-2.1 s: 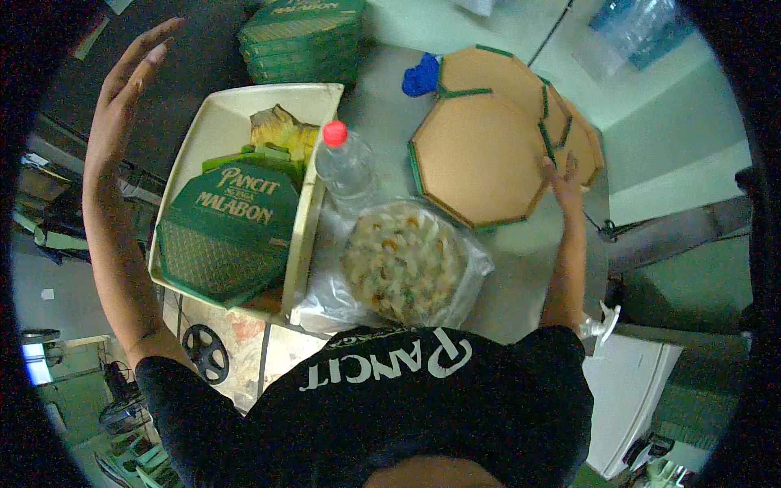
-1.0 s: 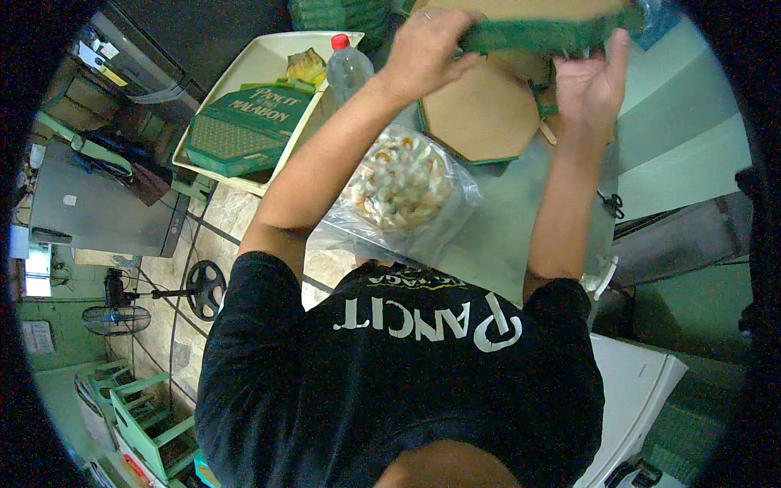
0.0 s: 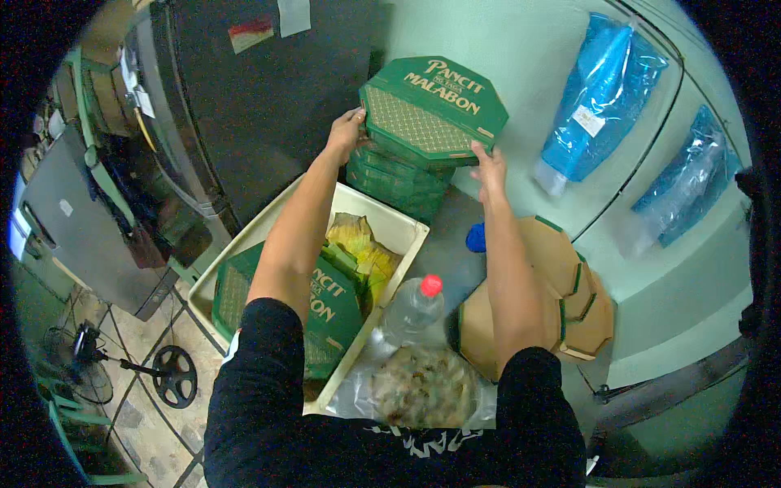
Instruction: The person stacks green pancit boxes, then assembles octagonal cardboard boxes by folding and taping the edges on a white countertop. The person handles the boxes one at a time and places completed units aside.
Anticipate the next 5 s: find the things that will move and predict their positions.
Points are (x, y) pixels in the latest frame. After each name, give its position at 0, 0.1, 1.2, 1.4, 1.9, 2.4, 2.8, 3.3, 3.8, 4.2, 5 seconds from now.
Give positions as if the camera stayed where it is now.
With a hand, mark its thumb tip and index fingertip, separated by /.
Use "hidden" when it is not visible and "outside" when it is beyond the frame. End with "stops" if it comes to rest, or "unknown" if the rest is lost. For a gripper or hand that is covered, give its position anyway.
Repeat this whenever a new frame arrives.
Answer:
green octagonal box lid: (433, 107) (427, 112) (414, 131) (414, 129) (421, 127) (421, 127) (421, 127) hidden hidden hidden hidden
green octagonal box lid: (484, 327) (484, 327) (484, 327) (484, 327) (484, 327) (521, 320) (590, 175) (456, 109) (423, 111) (419, 114) (429, 119)
left hand: (369, 111)/(360, 105) (370, 114)/(363, 108) (370, 130)/(367, 138) (370, 129)/(367, 137) (330, 116)/(328, 114) (442, 119)/(444, 111) (468, 175)/(452, 172) (392, 107)/(381, 98) (371, 104)/(366, 111) (373, 110)/(365, 121) (346, 100)/(339, 95)
right hand: (475, 141)/(483, 139) (465, 142)/(474, 144) (465, 152)/(465, 154) (466, 154)/(467, 154) (551, 272)/(559, 265) (465, 321)/(474, 326) (626, 249)/(643, 217) (519, 133)/(514, 130) (467, 135)/(469, 141) (466, 137)/(468, 144) (494, 259)/(509, 254)

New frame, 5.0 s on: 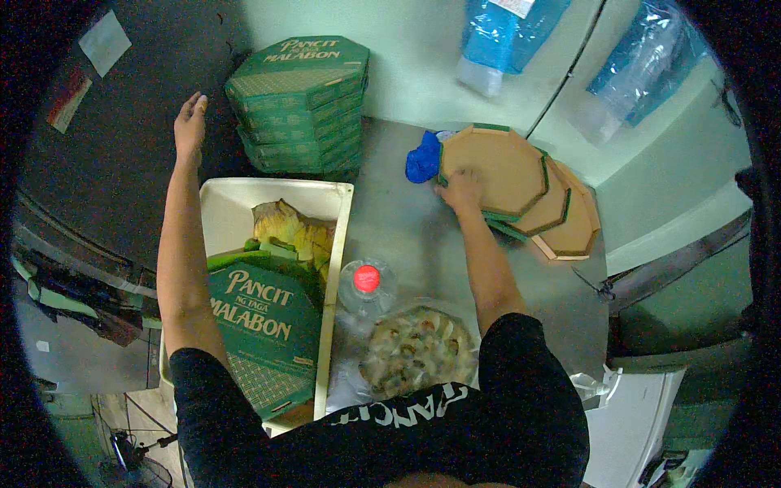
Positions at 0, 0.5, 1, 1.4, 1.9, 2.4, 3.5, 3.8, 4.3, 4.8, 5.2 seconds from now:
green octagonal box lid: (493, 171) (455, 145) (435, 14) (317, 6) (281, 46) (285, 55) (301, 51) (301, 51) hidden hidden hidden
green octagonal box lid: (542, 207) (542, 207) (542, 207) (542, 207) (542, 207) (542, 207) (494, 136) (443, 10) outside (288, 26) (289, 41)
left hand: (203, 95)/(198, 92) (265, 97)/(262, 89) (325, 120)/(319, 115) (235, 49)/(232, 47) (231, 64)/(231, 79) (234, 69)/(229, 89) (250, 89)/(246, 75) (315, 82)/(325, 95) (236, 55)/(236, 60) (227, 49)/(225, 56) (228, 60)/(229, 70)
right hand: (440, 184)/(456, 173) (489, 146)/(489, 142) (548, 77)/(536, 64) (437, 12)/(420, 10) (367, 41)/(367, 46) (366, 44)/(367, 50) (520, 164)/(523, 154) (555, 88)/(540, 66) (388, 22)/(388, 15) (359, 24)/(367, 35) (358, 33)/(364, 46)

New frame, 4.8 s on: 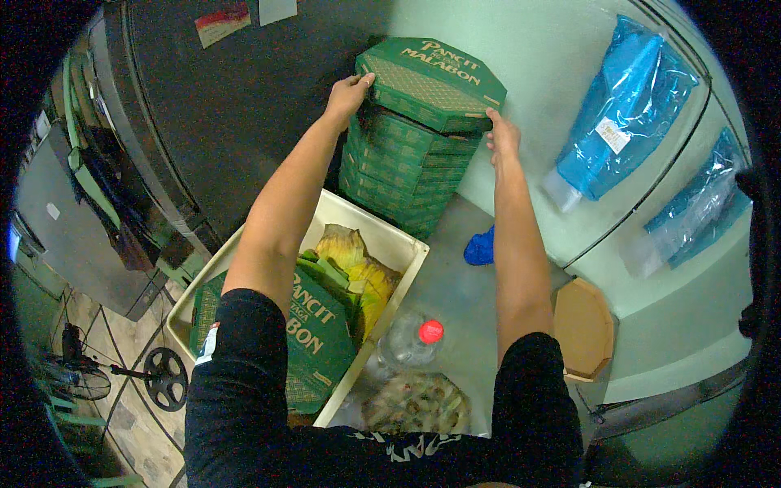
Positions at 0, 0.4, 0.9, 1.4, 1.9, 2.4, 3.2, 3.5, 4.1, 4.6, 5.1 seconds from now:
green octagonal box lid: (431, 82) (424, 94) (425, 92) (425, 92) (425, 92) (425, 92) (425, 92) (425, 92) (416, 94) (413, 97) (419, 100)
stack of green pancit boxes: (404, 171) (404, 171) (404, 171) (404, 171) (404, 171) (404, 171) (404, 171) (404, 171) (400, 158) (399, 160) (394, 156)
left hand: (373, 74)/(364, 77) (367, 83)/(361, 91) (350, 95)/(345, 93) (241, 454)/(251, 375) outside (205, 470)/(209, 436) (319, 141)/(325, 148) (333, 116)/(335, 130) (330, 120)/(335, 134) (331, 121)/(336, 133) (271, 233)/(277, 212)
right hand: (487, 109)/(488, 120) (481, 115)/(480, 128) (540, 165)/(527, 165) (647, 321)/(635, 291) unknown

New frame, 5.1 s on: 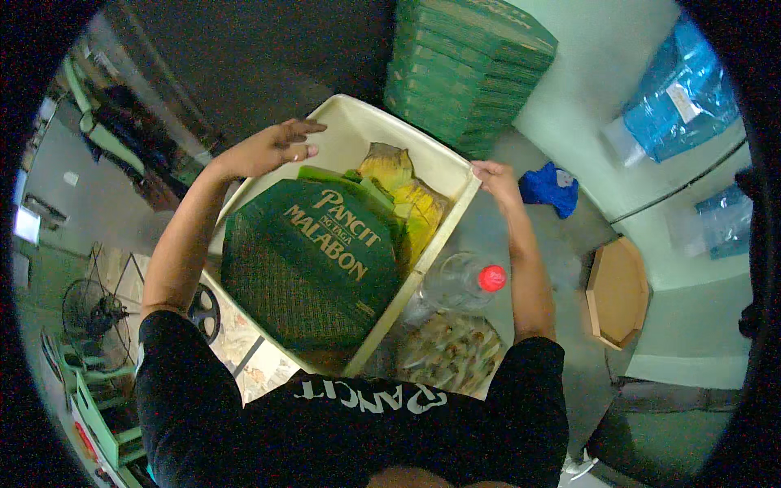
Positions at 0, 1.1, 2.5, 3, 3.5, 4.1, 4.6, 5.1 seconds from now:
left hand: (315, 150)/(321, 128) (203, 485)/(204, 477) unknown
right hand: (474, 167)/(470, 164) outside unknown

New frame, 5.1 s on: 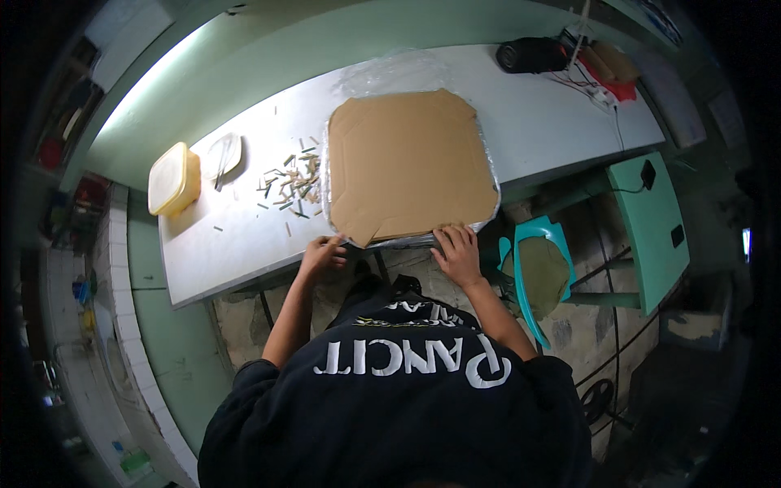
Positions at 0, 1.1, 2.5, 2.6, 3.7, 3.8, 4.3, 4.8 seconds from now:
left hand: (340, 234)/(338, 242) (420, 245)/(425, 253) (453, 241)/(462, 241) (454, 240)/(462, 240) (447, 249)/(449, 245) (439, 259)/(441, 254) (327, 224)/(325, 225) (327, 219)/(324, 216)
right hand: (436, 249)/(439, 230) (468, 224)/(469, 229) (493, 206)/(494, 209) (494, 203)/(495, 208) (494, 206)/(490, 205) (500, 208)/(491, 206) (488, 220)/(486, 224) (496, 224)/(494, 227)

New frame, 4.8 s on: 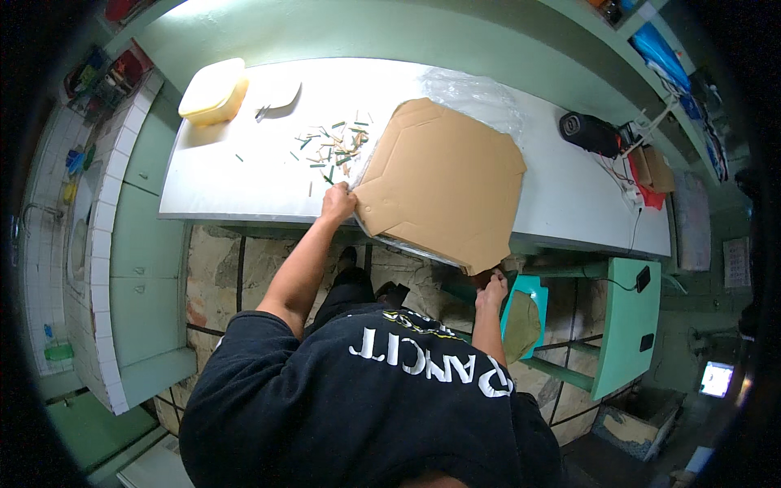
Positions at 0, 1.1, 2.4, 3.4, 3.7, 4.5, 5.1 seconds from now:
plastic-wrapped stack of flat cardboard blanks: (438, 185) (436, 188) (441, 184) (439, 173) (423, 244) stops
flat cardboard box blank with green printed face: (441, 184) (442, 187) (443, 186) (442, 196) (438, 193) (460, 134) (432, 121)
left hand: (349, 195)/(347, 191) (360, 231)/(355, 231) (357, 184)/(352, 185) (380, 126)/(381, 125) (375, 125)/(371, 123) (379, 115)/(386, 111) (345, 89)/(283, 60)
right hand: (499, 266)/(495, 268) (384, 268)/(386, 253) (500, 216)/(515, 215) (501, 221)/(520, 220) (499, 220)/(518, 220) (550, 175)/(564, 165) (533, 213)/(530, 169)

